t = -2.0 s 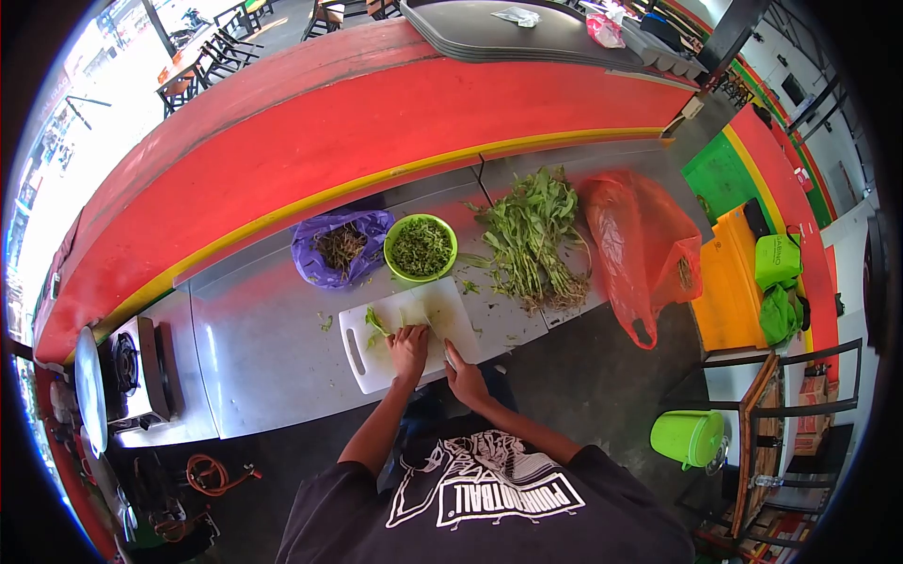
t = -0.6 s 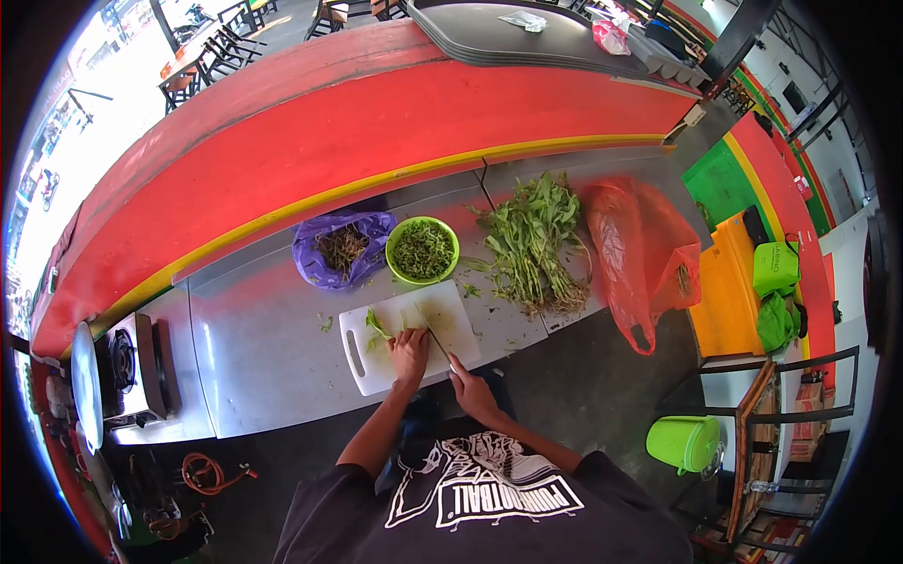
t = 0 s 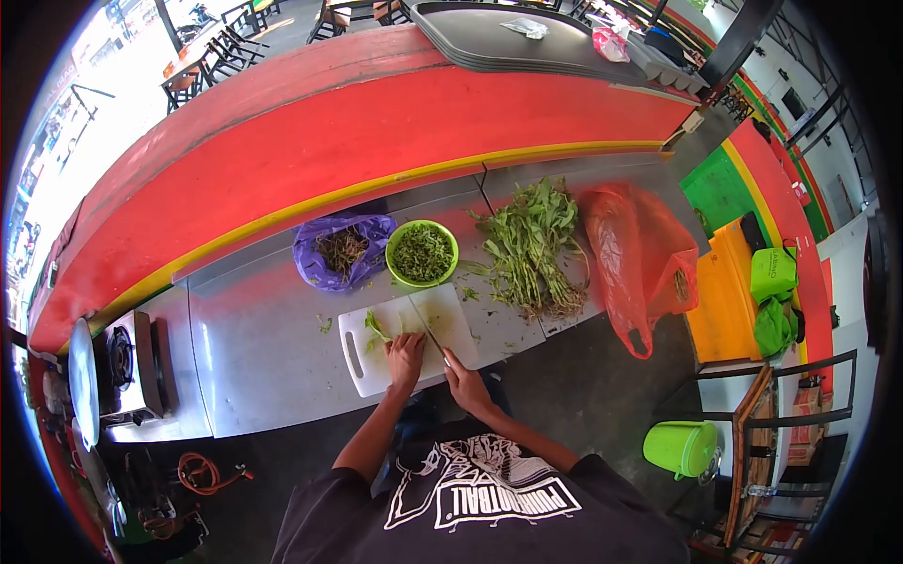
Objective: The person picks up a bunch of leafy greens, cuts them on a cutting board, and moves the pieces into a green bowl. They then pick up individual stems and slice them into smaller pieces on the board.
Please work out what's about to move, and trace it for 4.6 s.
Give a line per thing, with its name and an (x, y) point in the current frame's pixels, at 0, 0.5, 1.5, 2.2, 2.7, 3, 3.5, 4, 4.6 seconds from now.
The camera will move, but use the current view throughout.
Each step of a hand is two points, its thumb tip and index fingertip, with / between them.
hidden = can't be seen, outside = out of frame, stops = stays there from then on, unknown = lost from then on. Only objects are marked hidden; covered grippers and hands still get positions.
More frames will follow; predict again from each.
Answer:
kitchen knife: (430, 334) (435, 343) (441, 350) (438, 343) (434, 347) (429, 335) (443, 346) (442, 361) (430, 342)
left hand: (423, 336)/(421, 331) (421, 337)/(419, 331) (423, 334)/(422, 329) (420, 337)/(419, 331) (419, 337)/(419, 330) (420, 339)/(419, 332) (404, 329)/(404, 321) (409, 350)/(416, 336) (411, 348)/(416, 334)
right hand: (446, 366)/(447, 344) (452, 375)/(453, 352) (457, 380)/(457, 357) (453, 373)/(454, 351) (451, 376)/(450, 354) (441, 362)/(442, 342) (458, 376)/(460, 358) (461, 390)/(460, 368) (446, 371)/(445, 349)

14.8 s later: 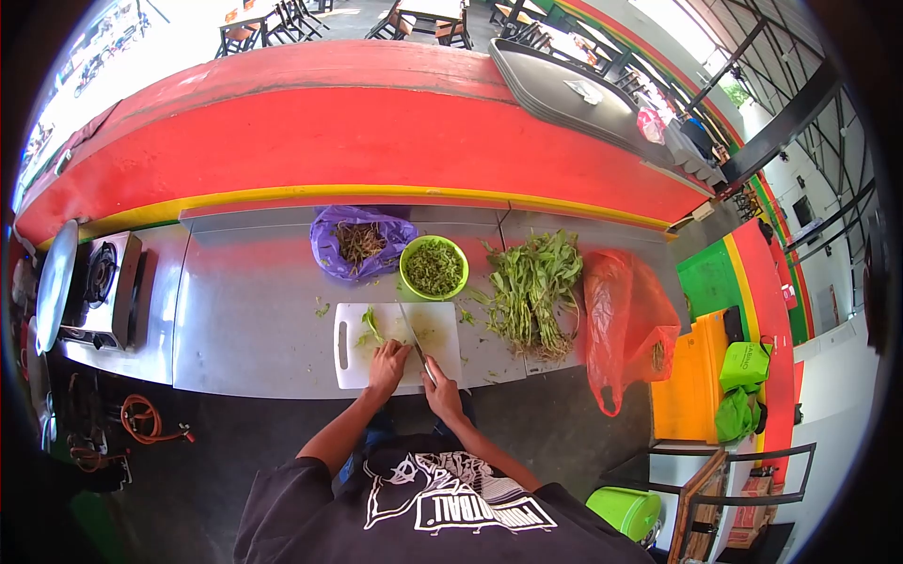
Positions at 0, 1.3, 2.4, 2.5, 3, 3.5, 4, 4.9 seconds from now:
kitchen knife: (418, 345) (416, 342) (418, 354) (416, 348) (415, 343) (430, 361) stops
right hand: (425, 371)/(428, 352) (425, 369)/(428, 351) (424, 376)/(428, 356) (422, 370)/(427, 351) (420, 365)/(426, 345) (437, 391)/(444, 373) (438, 402)/(442, 381) (436, 393)/(440, 374)

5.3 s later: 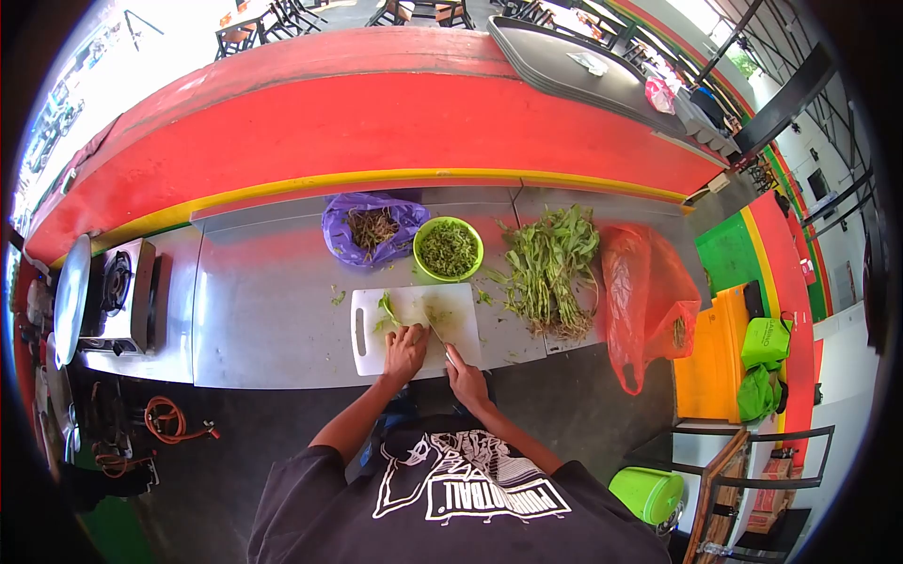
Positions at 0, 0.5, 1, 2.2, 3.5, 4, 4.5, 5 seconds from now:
leafy green sprig: (387, 307) (387, 307) (387, 307) (386, 312) (395, 333) stops
left hand: (424, 342)/(428, 325) (422, 333)/(423, 324) (418, 327)/(415, 322) (391, 323)/(398, 318) (401, 330)/(397, 323) stops
right hand: (447, 359)/(449, 339) (458, 369)/(464, 351) (462, 365)/(467, 349) (466, 379)/(471, 363) (456, 378)/(463, 361) (445, 381)/(450, 363) stops

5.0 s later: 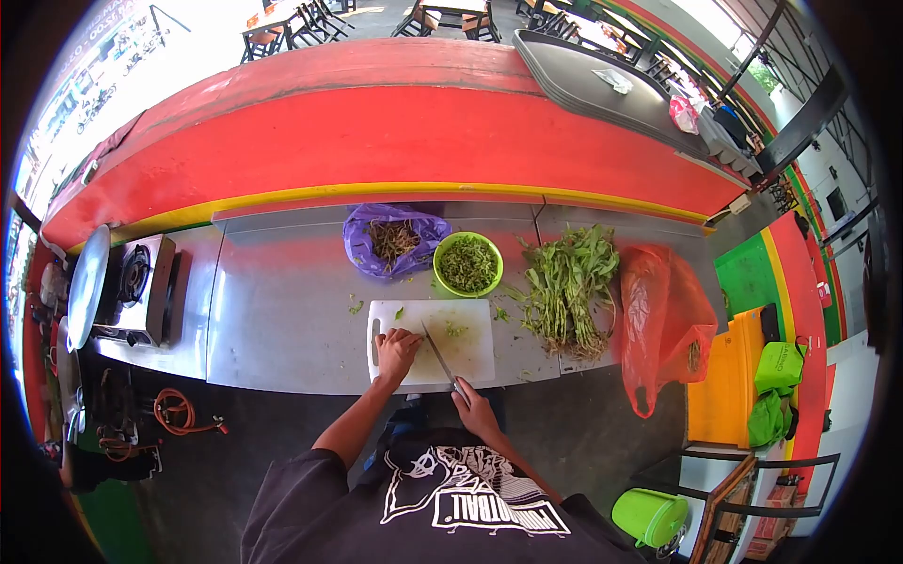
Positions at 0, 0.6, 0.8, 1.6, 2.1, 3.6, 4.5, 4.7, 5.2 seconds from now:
kitchen knife: (442, 361) (452, 356) (460, 360) (451, 364) (455, 364) (440, 355) (437, 352) (435, 353) (429, 345)
left hand: (418, 340)/(418, 335) (405, 307)/(400, 302) (406, 307)/(404, 306) (421, 340)/(419, 336) stops
right hand: (453, 391)/(459, 375) (463, 390)/(467, 373) (467, 391)/(474, 374) (464, 395)/(470, 377) (468, 395)/(474, 377) (453, 382)/(457, 368) (450, 380)/(453, 365) (450, 383)/(453, 369) (442, 372)/(445, 356)

